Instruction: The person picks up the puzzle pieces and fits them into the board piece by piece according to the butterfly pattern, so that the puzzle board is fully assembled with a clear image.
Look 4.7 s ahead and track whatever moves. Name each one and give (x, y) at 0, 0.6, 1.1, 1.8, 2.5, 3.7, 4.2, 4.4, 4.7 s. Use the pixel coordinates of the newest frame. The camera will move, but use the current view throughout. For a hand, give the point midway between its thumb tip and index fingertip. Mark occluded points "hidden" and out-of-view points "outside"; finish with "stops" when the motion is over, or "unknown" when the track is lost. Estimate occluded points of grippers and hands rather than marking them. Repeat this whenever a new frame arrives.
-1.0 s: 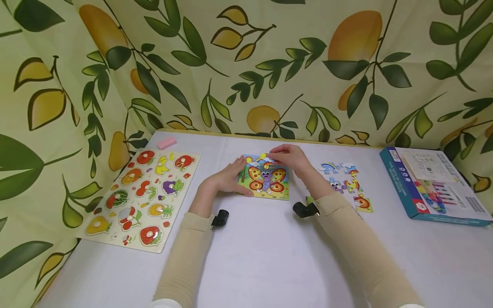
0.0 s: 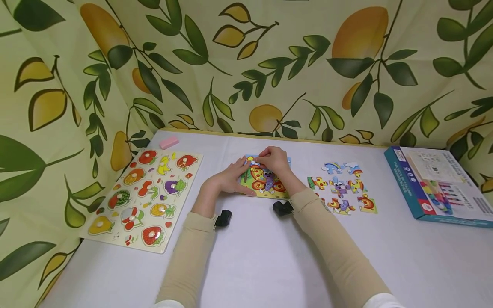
rainbow puzzle piece: (333, 168) (333, 168) (333, 168) (333, 168) (333, 168) (324, 158) (281, 159) (266, 161) (263, 162)
right hand: (260, 158) (261, 158) (262, 159) (263, 157) (332, 156) (327, 158) (289, 155) (279, 157) (273, 158)

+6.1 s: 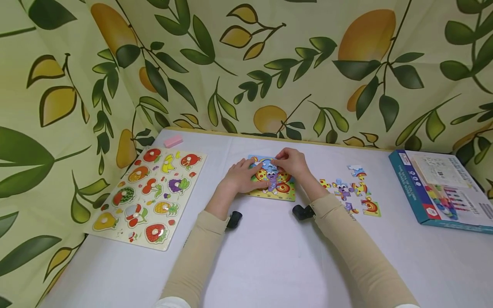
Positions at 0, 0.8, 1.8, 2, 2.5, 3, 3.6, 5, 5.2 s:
cloud corner puzzle piece: (356, 169) (356, 169) (356, 169) (356, 169) (356, 169) (356, 169) (356, 169) (293, 159) (286, 161)
right hand: (277, 161) (278, 161) (278, 162) (278, 162) (278, 162) (291, 156) (363, 166) (302, 155) (296, 157)

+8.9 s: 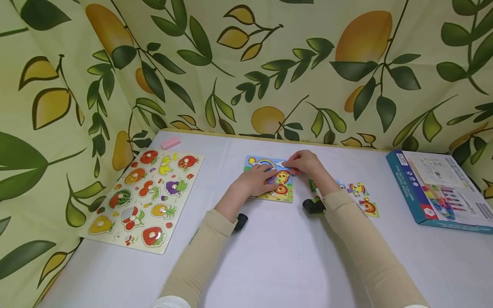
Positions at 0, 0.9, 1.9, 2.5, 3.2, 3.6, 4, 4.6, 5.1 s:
green-edged yellow wing puzzle piece: (313, 186) (313, 186) (313, 186) (320, 185) (285, 173) (256, 174) stops
left hand: (281, 179) (281, 179) (280, 179) (265, 175) (251, 184) unknown
right hand: (290, 164) (292, 166) (301, 168) (325, 187) (290, 170) (264, 173) stops

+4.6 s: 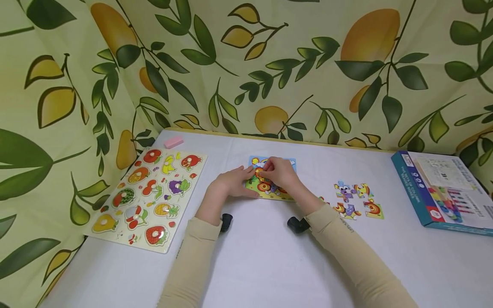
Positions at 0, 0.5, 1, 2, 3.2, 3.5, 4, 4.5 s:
purple butterfly face puzzle piece: (344, 190) (344, 190) (344, 190) (344, 190) (344, 190) (345, 189) (323, 179) (275, 176)
right hand: (265, 173) (267, 172) (267, 171) (268, 174) (340, 182) (347, 191) (328, 170) (281, 169)

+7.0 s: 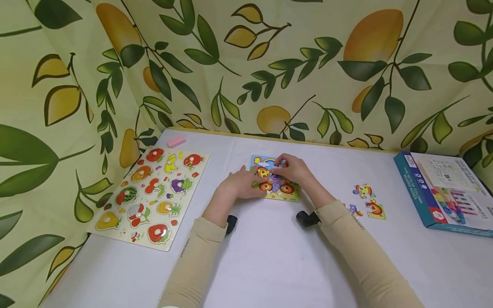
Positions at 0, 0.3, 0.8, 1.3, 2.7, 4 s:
yellow spotted wing puzzle piece: (363, 191) (363, 191) (363, 191) (363, 191) (363, 191) (345, 182)
right hand: (277, 169) (278, 169) (278, 169) (278, 169) (281, 176) (355, 174)

